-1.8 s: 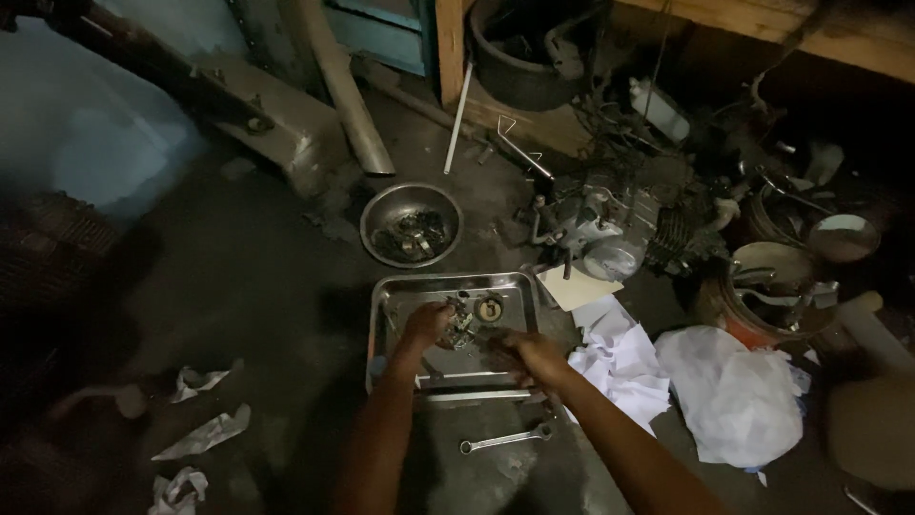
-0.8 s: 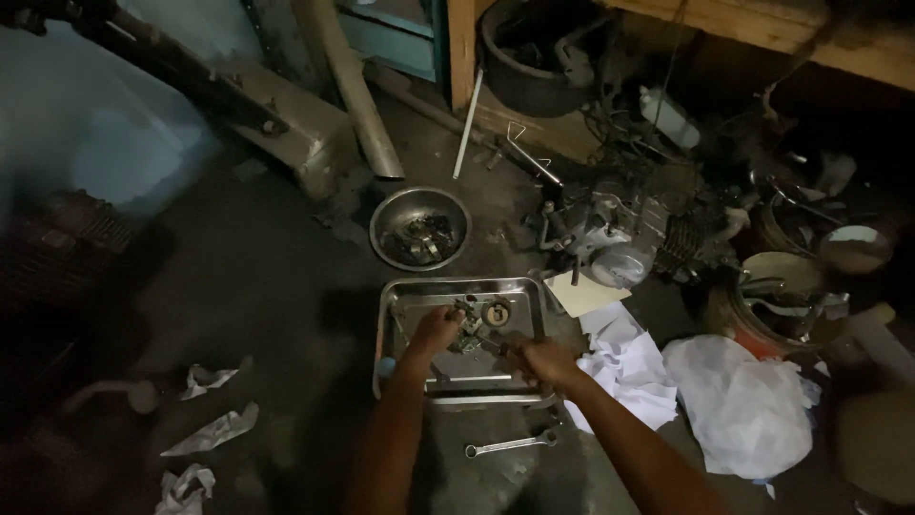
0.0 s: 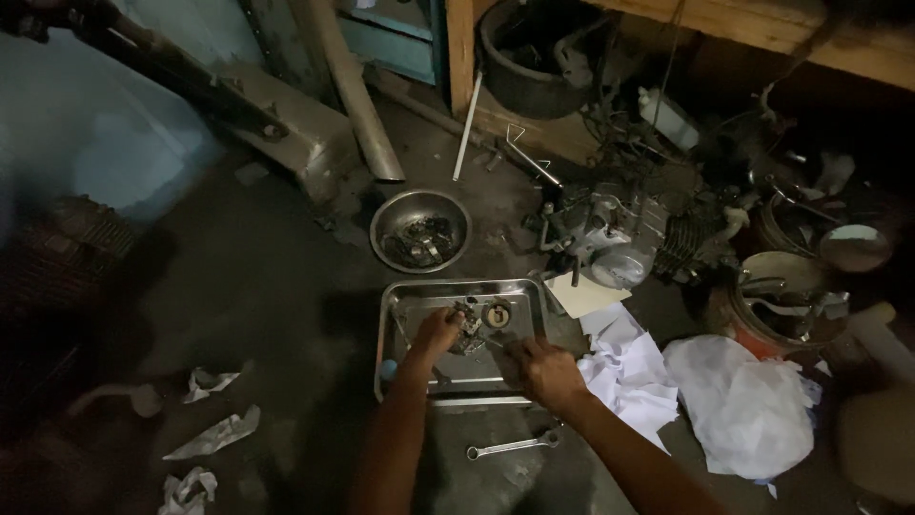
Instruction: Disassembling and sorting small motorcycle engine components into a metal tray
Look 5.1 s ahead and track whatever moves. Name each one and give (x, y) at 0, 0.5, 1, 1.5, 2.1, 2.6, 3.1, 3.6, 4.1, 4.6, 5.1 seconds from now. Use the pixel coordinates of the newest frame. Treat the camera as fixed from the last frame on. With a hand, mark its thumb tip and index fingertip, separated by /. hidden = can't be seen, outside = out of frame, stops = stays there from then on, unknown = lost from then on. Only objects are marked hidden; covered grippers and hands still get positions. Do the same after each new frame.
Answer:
dark-handled screwdriver: (506, 348) (515, 352) (504, 348) (501, 347) (508, 349) (498, 360) (491, 359) (483, 355) (489, 351) (489, 356) (484, 357)
left hand: (462, 315)/(455, 325) (460, 314)/(456, 330) (463, 313)/(460, 323) (465, 315)/(456, 317) (469, 318)/(464, 324) (457, 318)/(458, 322) (480, 351)/(449, 317) (473, 344)/(443, 313) (473, 344)/(451, 315) (475, 354)/(449, 315) (467, 365)/(450, 315)
right hand: (517, 370)/(517, 358) (517, 366)/(522, 349) (503, 357)/(508, 352) (517, 355)/(509, 354) (518, 346)/(519, 356) (500, 351)/(498, 357) (497, 356)/(489, 357) (486, 362)/(476, 348) (488, 358)/(474, 357) (485, 362)/(478, 352) (477, 369)/(475, 357)

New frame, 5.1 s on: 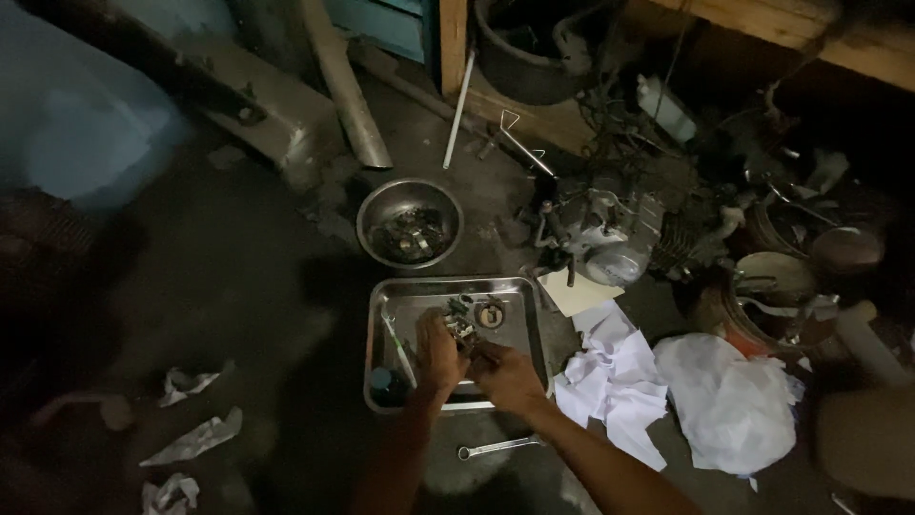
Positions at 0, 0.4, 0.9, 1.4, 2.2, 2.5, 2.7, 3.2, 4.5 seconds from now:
dark-handled screwdriver: (482, 358) (480, 353) (482, 346) (498, 341) (497, 364) (489, 365) (486, 371) (487, 375) (494, 377)
left hand: (464, 363)/(445, 311) (462, 351)/(441, 313) (469, 343)/(436, 311) (467, 333)/(444, 314) (448, 331)/(442, 305) (453, 330)/(440, 304) (444, 331)/(444, 319) (463, 332)/(440, 313) (471, 329)/(441, 321)
right hand: (475, 371)/(472, 357) (478, 372)/(469, 342) (474, 364)/(482, 352) (496, 353)/(497, 336) (509, 369)/(518, 375) (503, 377)/(514, 376) (502, 385)/(507, 379) (498, 389)/(502, 380) (510, 368)/(506, 381)

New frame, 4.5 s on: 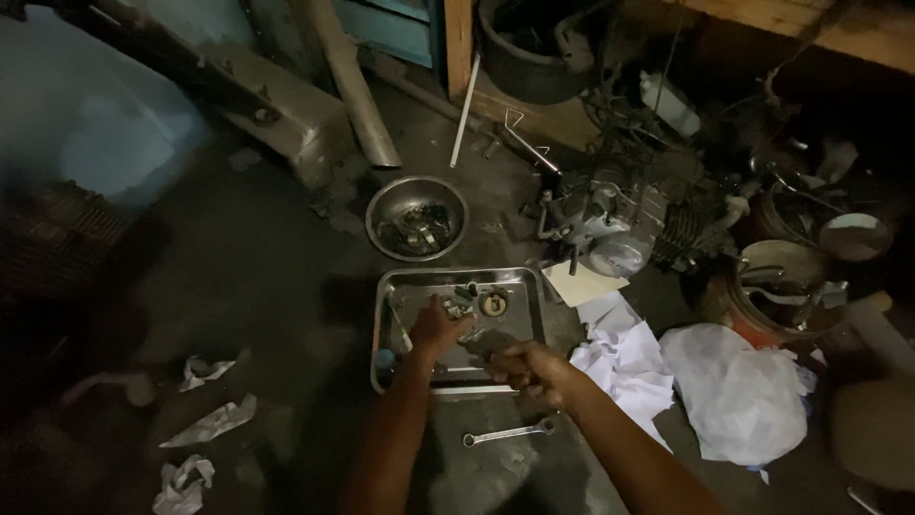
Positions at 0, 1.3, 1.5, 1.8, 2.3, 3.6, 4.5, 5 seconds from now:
metal carburetor body: (457, 310) (456, 309) (455, 309) (456, 305) (456, 311) (444, 303) (472, 292) (468, 277)
dark-handled screwdriver: (495, 360) (495, 355) (495, 355) (495, 351) (525, 341) (492, 334) (487, 353) (487, 353)
left hand: (474, 317)/(444, 311) (467, 313)/(441, 307) (466, 313)/(441, 307) (469, 316)/(443, 307) (462, 295)/(446, 306) (451, 275)/(444, 290) (442, 271)/(449, 272) (447, 267)/(435, 248)
right hand: (511, 352)/(507, 364) (515, 371)/(522, 378) (515, 373)/(521, 377) (504, 369)/(510, 355) (536, 363)/(546, 339) (504, 346)/(510, 329) (480, 291)/(490, 288) (466, 260)/(481, 267)

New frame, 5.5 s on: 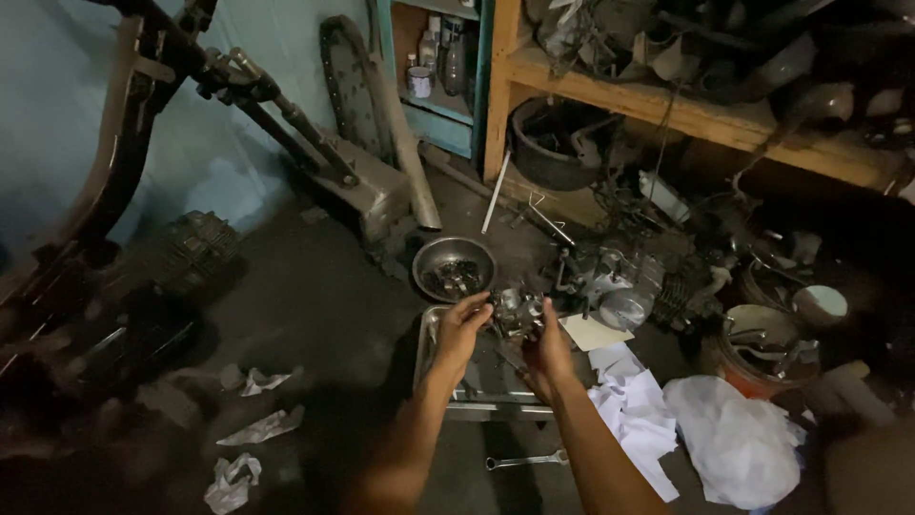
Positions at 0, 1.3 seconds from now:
metal carburetor body: (516, 315) (497, 317)
left hand: (489, 308)/(485, 296) (472, 296)/(468, 294)

